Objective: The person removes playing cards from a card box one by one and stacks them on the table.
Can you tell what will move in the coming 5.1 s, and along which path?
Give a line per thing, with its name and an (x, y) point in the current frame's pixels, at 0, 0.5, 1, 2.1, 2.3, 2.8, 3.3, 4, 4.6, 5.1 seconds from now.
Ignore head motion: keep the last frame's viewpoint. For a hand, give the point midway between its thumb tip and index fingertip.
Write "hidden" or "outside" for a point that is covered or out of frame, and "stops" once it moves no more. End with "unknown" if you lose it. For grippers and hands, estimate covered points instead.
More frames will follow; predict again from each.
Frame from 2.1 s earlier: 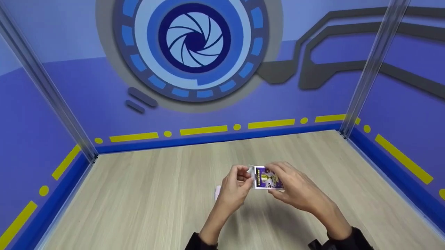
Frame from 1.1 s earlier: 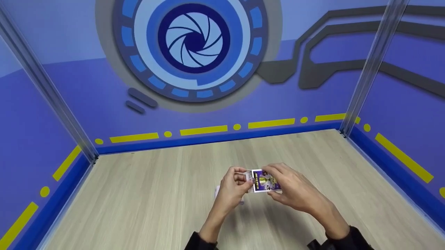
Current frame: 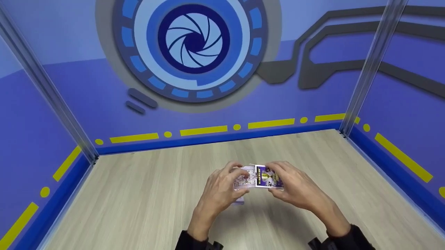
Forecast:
playing card: (243, 177) (243, 176) (234, 169) (232, 181) (231, 185) (232, 191) (232, 193) stops
left hand: (251, 185) (249, 183) (236, 177) (233, 187) (232, 189) (232, 195) (232, 198) (232, 179) (252, 175) (252, 178)

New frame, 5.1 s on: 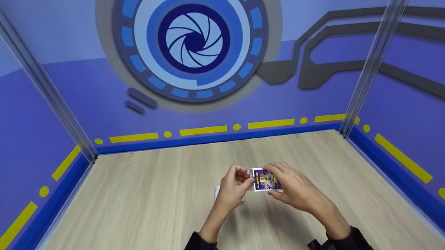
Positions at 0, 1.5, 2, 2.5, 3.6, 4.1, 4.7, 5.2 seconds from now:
playing card: hidden (245, 177) (244, 178) (243, 177) (229, 177) (231, 187) (232, 191) (232, 193)
left hand: (252, 178) (242, 176) (251, 185) (247, 185) (230, 184) (230, 193) (230, 197) (231, 200)

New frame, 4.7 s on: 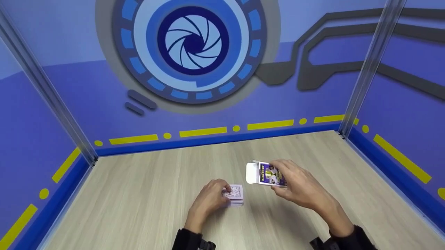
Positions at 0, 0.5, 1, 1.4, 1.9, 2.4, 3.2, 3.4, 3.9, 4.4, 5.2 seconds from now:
playing card: hidden hidden hidden hidden hidden hidden (247, 180) (245, 177) (243, 178) (242, 180) (233, 173)
left hand: (230, 198) (231, 201) (231, 190) (237, 171) (250, 175) (252, 179) (247, 179) (241, 176) (248, 184) (249, 187) (235, 180)

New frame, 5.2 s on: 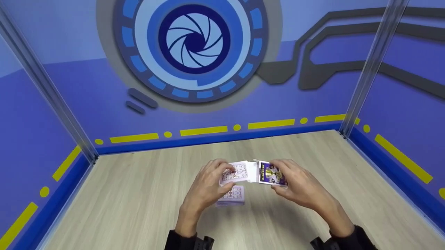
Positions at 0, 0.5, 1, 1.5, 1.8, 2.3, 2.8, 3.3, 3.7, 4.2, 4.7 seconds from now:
playing card: (234, 172) (227, 171) (229, 176) (231, 183) (233, 187) (232, 192) stops
left hand: (236, 180) (227, 178) (230, 182) (231, 188) (232, 191) (230, 196) (231, 198) (231, 188) (237, 172) (251, 176) (252, 179)

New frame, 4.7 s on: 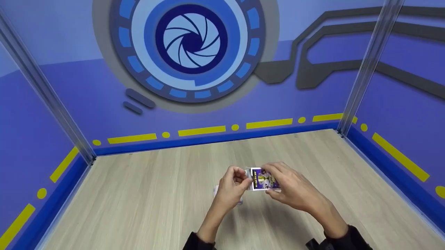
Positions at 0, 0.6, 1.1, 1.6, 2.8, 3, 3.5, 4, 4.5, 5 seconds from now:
purple card box: (266, 178) (264, 181) (267, 178) (267, 177) (275, 171) stops
playing card: hidden hidden (244, 178) (242, 178) (233, 171) (229, 172) (232, 183) (232, 190) stops
left hand: (250, 178) (250, 182) (242, 177) (248, 184) (233, 179) (230, 180) (230, 189) (229, 194) (229, 198) (230, 198)
right hand: (266, 182) (264, 184) (267, 181) (267, 180) (275, 174) stops

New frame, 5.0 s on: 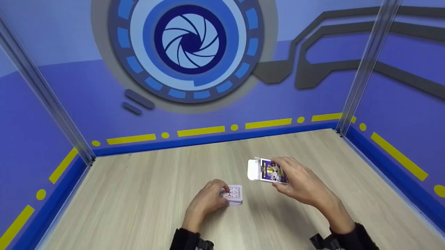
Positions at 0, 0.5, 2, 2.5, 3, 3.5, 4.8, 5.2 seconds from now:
purple card box: (274, 171) (274, 171) (266, 179) (265, 180) (269, 176) (268, 176) (276, 170) (277, 170)
playing card: hidden hidden hidden (247, 179) (244, 176) (243, 177) (229, 172) (230, 182)
left hand: (230, 198) (236, 174) (252, 181) (249, 180) (243, 176) (249, 186) (231, 180) (231, 188)
right hand: (274, 174) (275, 174) (266, 182) (266, 182) (269, 178) (269, 178) (277, 173) (277, 173)

